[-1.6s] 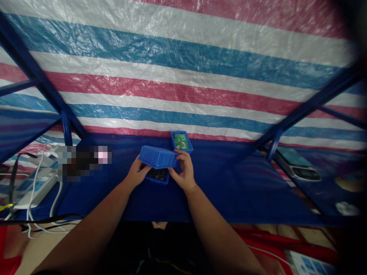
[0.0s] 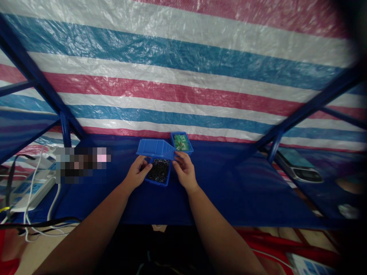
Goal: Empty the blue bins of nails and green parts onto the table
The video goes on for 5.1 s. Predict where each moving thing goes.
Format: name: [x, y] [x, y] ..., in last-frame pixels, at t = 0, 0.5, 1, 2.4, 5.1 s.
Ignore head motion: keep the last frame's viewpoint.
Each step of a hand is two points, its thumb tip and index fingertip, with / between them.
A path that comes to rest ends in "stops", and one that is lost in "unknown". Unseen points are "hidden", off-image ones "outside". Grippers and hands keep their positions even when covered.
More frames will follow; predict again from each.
blue plastic bin: [157, 149] [142, 152] [127, 155] [133, 142] [129, 142]
right hand: [174, 161]/[176, 153] [171, 165]/[169, 156] [169, 167]/[167, 164] [166, 172]/[168, 170] unknown

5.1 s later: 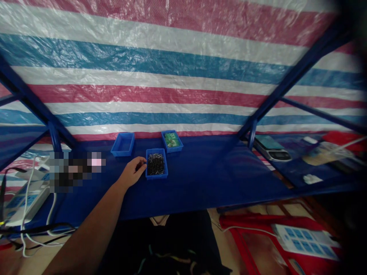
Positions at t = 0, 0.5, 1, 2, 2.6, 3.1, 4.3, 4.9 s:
blue plastic bin: [156, 164] [156, 164] [157, 163] [157, 162] [160, 160] [160, 159] [159, 154] [158, 155]
left hand: [146, 164]/[147, 162] [148, 166]/[150, 162] [152, 178]/[150, 161] [155, 179]/[151, 153] [162, 177]/[153, 152] [157, 161]/[150, 147] [152, 153]/[150, 147] [157, 156]/[151, 146]

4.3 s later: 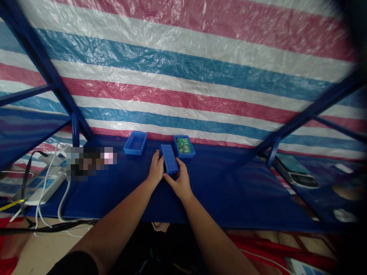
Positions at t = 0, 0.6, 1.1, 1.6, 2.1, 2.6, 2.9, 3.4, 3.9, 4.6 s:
blue plastic bin: [169, 159] [168, 160] [169, 160] [167, 162] [168, 161] [170, 160] [171, 160] [172, 160] [173, 160] [193, 157]
pile of nails: hidden hidden hidden [161, 186] [161, 182] [162, 179] [162, 177] [162, 176] [163, 172] [165, 169]
right hand: [165, 174]/[176, 157] [165, 177]/[173, 159] [167, 177]/[174, 159] [166, 179]/[173, 161] [168, 177]/[172, 162] [171, 177]/[174, 163] [172, 178]/[176, 163] [173, 177]/[177, 163] [174, 177]/[180, 163] [202, 172]/[207, 166]

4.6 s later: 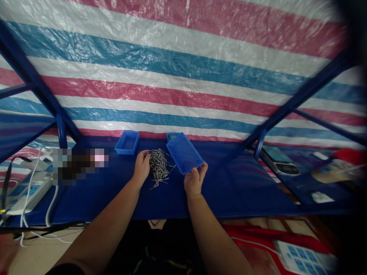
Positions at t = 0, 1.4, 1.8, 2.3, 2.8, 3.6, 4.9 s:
blue plastic bin: [185, 153] [190, 152] [191, 150] [190, 149] [189, 149] [187, 148] [162, 141]
pile of nails: [159, 167] [161, 172] [161, 175] [161, 174] [162, 175] [161, 178] [161, 179]
left hand: [148, 154]/[149, 151] [170, 166]/[171, 158] [170, 169]/[171, 161] [164, 161]/[164, 152] [165, 162]/[165, 154] [168, 168]/[169, 159] [161, 158]/[153, 146]
right hand: [194, 167]/[199, 161] [201, 160]/[197, 157] [201, 159]/[197, 158] [198, 159]/[199, 159] [197, 159]/[199, 158] [196, 159]/[198, 158] [164, 156]/[173, 150]

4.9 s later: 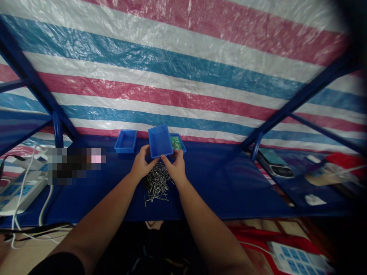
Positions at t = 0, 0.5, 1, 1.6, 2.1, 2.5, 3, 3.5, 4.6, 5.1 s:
blue plastic bin: [126, 141] [126, 141] [126, 141] [136, 139] [138, 141] [142, 141] stops
blue plastic bin: [161, 141] [153, 144] [153, 144] [155, 143] [157, 144] stops
blue bin of green parts: [177, 143] [177, 143] [175, 142] [174, 142] [174, 143] [177, 143] [178, 143] [177, 143] [176, 144] [185, 146]
left hand: [159, 159]/[152, 146] [150, 152]/[148, 150] [149, 152]/[146, 145] [151, 151]/[152, 147] [152, 152]/[152, 150] [155, 152]/[154, 149] [155, 152]/[155, 149] [154, 151]/[155, 147] [153, 151]/[155, 146] [149, 153]/[153, 152]
right hand: [163, 157]/[171, 151] [166, 153]/[168, 149] [177, 156]/[180, 150] [175, 156]/[177, 151] [175, 156]/[177, 151] [177, 155]/[178, 151] [178, 155]/[179, 150] [180, 155]/[181, 148] [178, 155]/[181, 152] [188, 155]/[190, 153]

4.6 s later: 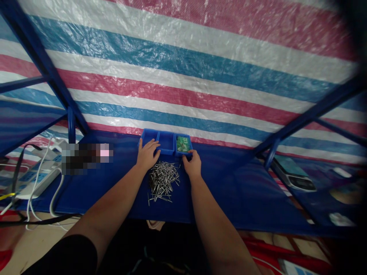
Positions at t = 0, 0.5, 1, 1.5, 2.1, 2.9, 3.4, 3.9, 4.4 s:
blue bin of green parts: [183, 144] [192, 147] [202, 161] [201, 163] stops
left hand: [159, 150]/[162, 146] [155, 152]/[159, 151] [164, 187]/[167, 175] [167, 200]/[169, 178] [158, 191]/[165, 172] [155, 188]/[158, 162] [155, 187]/[158, 163] [155, 195]/[159, 164] [153, 203]/[162, 167]
right hand: [185, 156]/[187, 153] [194, 156]/[197, 155] [206, 173]/[211, 171] [206, 175]/[212, 172] [206, 174]/[212, 172] [210, 176]/[215, 176] [170, 174]/[173, 162] [164, 174]/[169, 159] [163, 199]/[168, 166]

